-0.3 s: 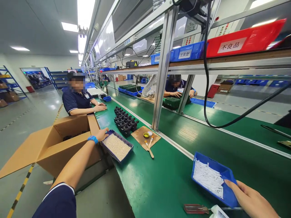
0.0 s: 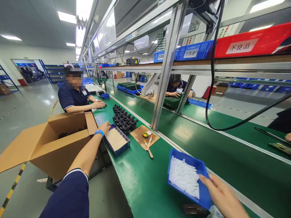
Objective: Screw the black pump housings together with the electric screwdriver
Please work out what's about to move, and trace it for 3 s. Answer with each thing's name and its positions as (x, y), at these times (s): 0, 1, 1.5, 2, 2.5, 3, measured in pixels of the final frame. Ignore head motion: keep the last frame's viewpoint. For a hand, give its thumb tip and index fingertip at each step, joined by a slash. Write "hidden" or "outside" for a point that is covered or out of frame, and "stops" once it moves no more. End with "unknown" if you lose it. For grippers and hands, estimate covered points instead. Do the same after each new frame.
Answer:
dark blue tray of beige parts: (116, 139) (112, 105) stops
blue tray of white parts: (189, 178) (113, 143) (111, 118) (111, 116) stops
row of four black pump housings: (121, 125) (121, 125) (121, 125) (121, 125) (123, 129) (128, 145)
left hand: (112, 124)/(111, 123) (110, 138)/(110, 136) (110, 114)/(108, 111) (121, 119)/(120, 115) (120, 123)/(119, 119) (123, 134)/(121, 129)
right hand: (197, 174)/(196, 178) (136, 179)/(136, 179) (133, 182)/(134, 186) (135, 175)/(134, 178) (131, 156)/(135, 147) (130, 158)/(138, 148)

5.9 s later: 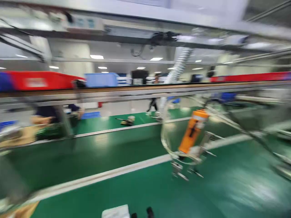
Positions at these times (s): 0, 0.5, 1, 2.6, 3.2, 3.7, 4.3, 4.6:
row of four black pump housings: hidden hidden outside outside outside (156, 217) (168, 208) (168, 206)
orange electric screwdriver: (193, 131) (193, 131) (193, 131) hidden hidden (227, 151) (231, 138) (219, 141)

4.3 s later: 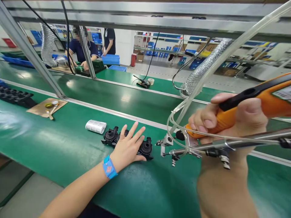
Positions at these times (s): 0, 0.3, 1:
orange electric screwdriver: (243, 110) (215, 111) (204, 116)
left hand: (146, 158)/(144, 138) (152, 158)/(148, 143) (152, 158)/(151, 143)
right hand: (255, 102)/(216, 101) (243, 101)/(206, 103) (230, 98)/(201, 100)

